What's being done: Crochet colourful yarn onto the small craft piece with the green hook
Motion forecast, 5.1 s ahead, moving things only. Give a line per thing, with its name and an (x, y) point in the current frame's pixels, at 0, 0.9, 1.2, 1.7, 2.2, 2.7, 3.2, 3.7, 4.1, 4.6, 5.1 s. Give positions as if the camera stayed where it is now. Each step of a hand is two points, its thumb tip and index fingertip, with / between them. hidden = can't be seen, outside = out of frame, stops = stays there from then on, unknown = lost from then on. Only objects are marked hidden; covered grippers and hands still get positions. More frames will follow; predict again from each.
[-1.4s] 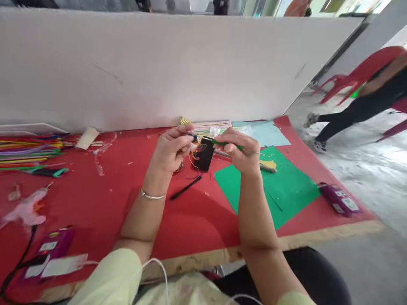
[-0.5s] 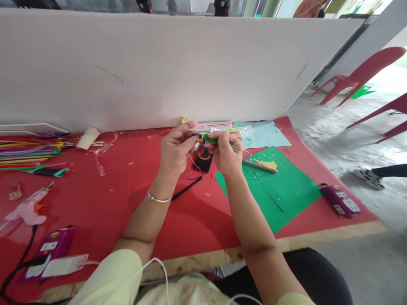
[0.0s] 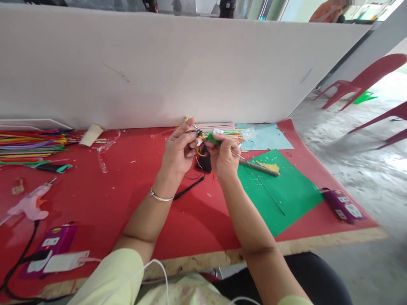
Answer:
green crochet hook: (219, 143) (224, 143) (221, 142) (221, 141) (221, 141) (230, 144) (239, 151) (236, 150) stops
small craft piece with colourful yarn: (198, 138) (200, 139) (199, 138) (200, 137) (202, 138) (201, 142) (199, 144) (199, 142) (200, 142) (197, 142) (197, 147)
left hand: (199, 133)/(195, 121) (199, 136)/(197, 124) (200, 135)/(197, 121) (202, 136)/(196, 119) (204, 139)/(200, 121) (202, 142)/(202, 123) (198, 146)/(202, 128) (200, 143)/(201, 122) (201, 142)/(201, 122) (196, 140)/(198, 121) (197, 148)/(203, 130)
right hand: (227, 138)/(212, 138) (227, 140)/(214, 137) (229, 136)/(216, 137) (229, 134)/(214, 135) (233, 133)/(214, 136) (232, 147)/(223, 140) (225, 161)/(220, 149) (221, 157)/(215, 146) (220, 158)/(215, 144) (217, 160)/(214, 146) (234, 152)/(223, 150)

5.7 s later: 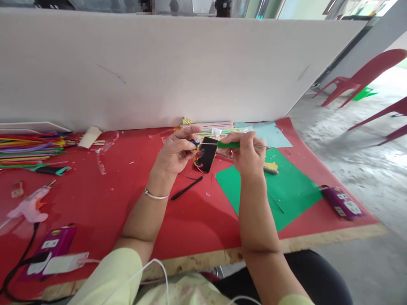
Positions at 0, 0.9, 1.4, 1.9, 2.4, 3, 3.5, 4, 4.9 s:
green crochet hook: (230, 146) (233, 152) (230, 149) (232, 147) (230, 143) (215, 139) stops
small craft piece with colourful yarn: (194, 147) (193, 151) (195, 149) (198, 148) (201, 142) (197, 138) stops
left hand: (194, 147)/(199, 130) (190, 143)/(197, 132) (193, 144)/(197, 134) (200, 142)/(202, 133) (201, 140)/(198, 127) (196, 134)/(187, 114) (198, 134)/(191, 118) (197, 133)/(190, 121) (198, 134)/(193, 125)
right hand: (249, 130)/(220, 143) (218, 166)/(210, 152) (249, 138)/(222, 146) (243, 141)/(223, 144) (224, 140)/(220, 139) (215, 135)/(207, 135) (217, 132)/(208, 134) (219, 130)/(208, 133) (215, 140)/(210, 136)

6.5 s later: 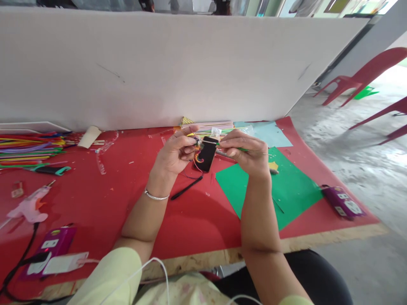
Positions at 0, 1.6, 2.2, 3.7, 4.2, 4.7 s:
green crochet hook: (230, 148) (218, 141) (224, 148) (228, 141) stops
small craft piece with colourful yarn: (196, 145) (204, 137) (205, 139) stops
left hand: (196, 143)/(198, 129) (205, 134)/(188, 113) (209, 139)/(191, 115) (203, 142)/(201, 127) stops
right hand: (224, 155)/(219, 146) (211, 141)/(207, 134) (208, 141)/(209, 143) (219, 130)/(211, 135) stops

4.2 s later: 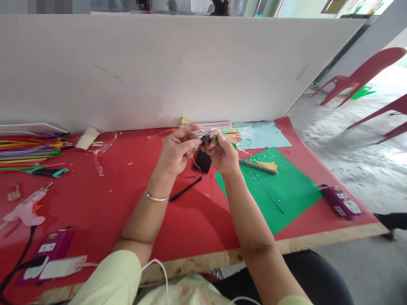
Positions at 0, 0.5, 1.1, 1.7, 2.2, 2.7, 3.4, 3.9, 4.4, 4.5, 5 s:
green crochet hook: (228, 142) (228, 142) (229, 143) (229, 143) (228, 143) (229, 147) (232, 149) (234, 149) (233, 151) (230, 151) (217, 153)
small craft piece with colourful yarn: (205, 141) (205, 142) (206, 142) (206, 142) (206, 142) (208, 151) (207, 154) (207, 153) (203, 147) (203, 143) (197, 137)
left hand: (202, 143)/(200, 129) (202, 144)/(199, 128) (204, 139)/(200, 126) (204, 143)/(199, 126) (202, 143)/(198, 125) (202, 154)/(205, 137) (199, 156)/(206, 140) (199, 154)/(206, 140) (198, 145)/(199, 134) (198, 143)/(196, 131) (197, 136)/(189, 121)
right hand: (219, 132)/(210, 137) (219, 132)/(210, 138) (220, 131)/(211, 137) (220, 131)/(211, 137) (221, 133)/(211, 140) (222, 144)/(215, 156) (221, 148)/(217, 157) (220, 148)/(217, 159) (214, 145)/(212, 157) (212, 145)/(209, 156) (204, 144)/(199, 150)

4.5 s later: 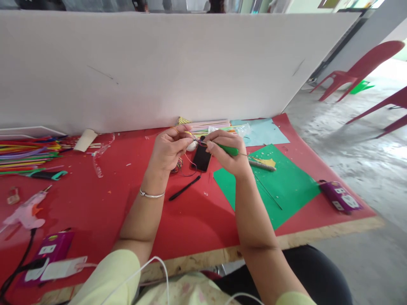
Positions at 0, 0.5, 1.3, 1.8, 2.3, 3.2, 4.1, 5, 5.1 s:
green crochet hook: (226, 149) (213, 151) (214, 146) (213, 146) (214, 147) (226, 149) (210, 151) (216, 146) (216, 146)
small craft piece with colourful yarn: (199, 141) (193, 136) (191, 139) (191, 140) (191, 141) (193, 150) (190, 141) stops
left hand: (194, 142)/(192, 130) (193, 135)/(185, 120) (191, 138)/(188, 121) (190, 135)/(185, 118) (189, 139)/(188, 123) (189, 147)/(194, 131) (189, 137)/(185, 121) (189, 139)/(189, 126) (188, 140)/(188, 126)
right hand: (208, 143)/(205, 154) (199, 142)/(195, 148) (202, 140)/(194, 145) (202, 140)/(193, 145) (203, 148)/(195, 140) (211, 150)/(202, 149) (201, 146)/(192, 137) (206, 143)/(197, 135) (206, 143)/(197, 136)

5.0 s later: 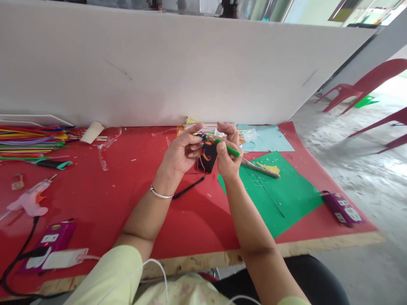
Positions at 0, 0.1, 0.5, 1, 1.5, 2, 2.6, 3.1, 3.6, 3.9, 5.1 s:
green crochet hook: (227, 148) (227, 148) (228, 151) (233, 153) (235, 146) (224, 150) (230, 145) (229, 149) (231, 148) (230, 150) (228, 142)
left hand: (201, 140)/(202, 127) (200, 140)/(201, 127) (199, 139)/(199, 127) (197, 143)/(200, 132) (209, 145)/(211, 132) (207, 138)/(201, 122) (205, 137)/(205, 126) (207, 139)/(203, 128) (204, 140)/(202, 127) (202, 140)/(201, 129) (212, 139)/(206, 127)
right hand: (218, 145)/(208, 136) (218, 145)/(209, 137) (216, 148)/(208, 139) (217, 151)/(212, 145) (227, 141)/(214, 143) (223, 139)/(214, 129) (224, 138)/(211, 133) (218, 143)/(212, 136) (219, 145)/(214, 137) (216, 148)/(212, 138) (222, 133)/(209, 134)

